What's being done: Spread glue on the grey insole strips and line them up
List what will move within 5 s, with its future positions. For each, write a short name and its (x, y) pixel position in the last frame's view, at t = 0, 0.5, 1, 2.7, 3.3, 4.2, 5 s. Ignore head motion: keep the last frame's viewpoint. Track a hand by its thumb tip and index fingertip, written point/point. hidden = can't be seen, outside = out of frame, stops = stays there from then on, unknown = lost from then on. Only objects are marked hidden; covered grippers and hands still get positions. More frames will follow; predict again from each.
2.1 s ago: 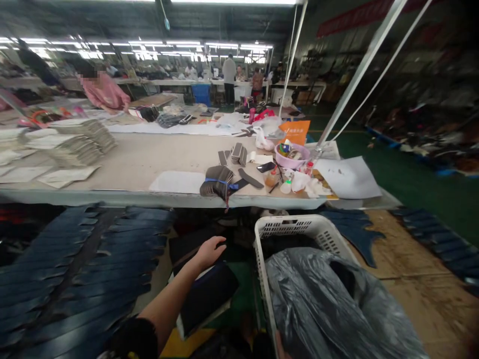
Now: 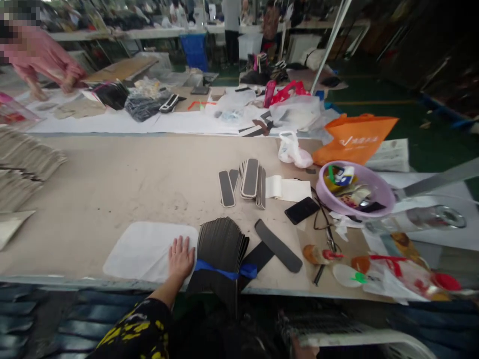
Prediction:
bundle of grey insole strips: (219, 261) (219, 261) (219, 261) (193, 219) (190, 214) (195, 208) (194, 204)
blue and brown fabric tie: (225, 271) (225, 271) (225, 271) (190, 221) (207, 219) (204, 215) (205, 212)
left hand: (191, 249)/(187, 239) (191, 250)/(187, 239) (191, 249)/(188, 239) (186, 208)/(197, 207) (194, 209)/(188, 200) (198, 215)/(203, 208) (197, 216)/(200, 204)

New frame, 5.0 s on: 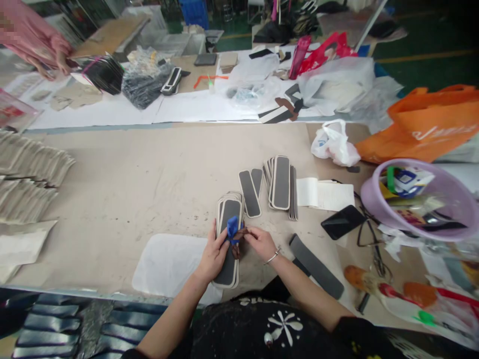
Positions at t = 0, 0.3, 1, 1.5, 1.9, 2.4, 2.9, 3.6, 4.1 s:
bundle of grey insole strips: (228, 241) (224, 238) (219, 239) (216, 239) (216, 239) (216, 239) (216, 239) (215, 233) (221, 230)
blue and brown fabric tie: (234, 233) (236, 232) (242, 220) (240, 232) (237, 230) (234, 234) (222, 230) (235, 231) (260, 235)
left hand: (226, 241)/(227, 225) (226, 241)/(230, 226) (225, 242)/(230, 229) (223, 238)/(225, 240) (212, 234)/(212, 234) (217, 234)/(221, 227) (171, 234)/(174, 231) (219, 237)/(207, 218) (226, 232)/(224, 222)
right hand: (246, 235)/(242, 237) (246, 226)/(249, 234) (275, 208)/(275, 210) (232, 248)/(231, 237) (234, 242)/(232, 235) (229, 240)/(229, 235) (247, 229)/(246, 227) (235, 230)/(236, 224) (272, 250)/(284, 252)

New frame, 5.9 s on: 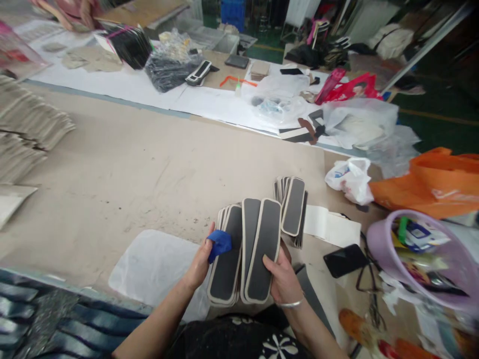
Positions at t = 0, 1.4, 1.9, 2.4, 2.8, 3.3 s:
bundle of grey insole strips: (227, 254) (244, 250) (244, 250) (244, 250) (234, 258) (239, 246)
pair of grey insole strips: (260, 249) hidden hidden (226, 255) (228, 253) (239, 231)
grey insole strip with black backing: hidden (314, 220) (303, 218) (313, 225) (282, 232) (227, 246)
right hand: (265, 255)/(265, 237) (322, 233)/(328, 226) (296, 235)/(303, 229) (327, 240)/(327, 240) (301, 264)/(301, 248) (213, 299)/(217, 259)

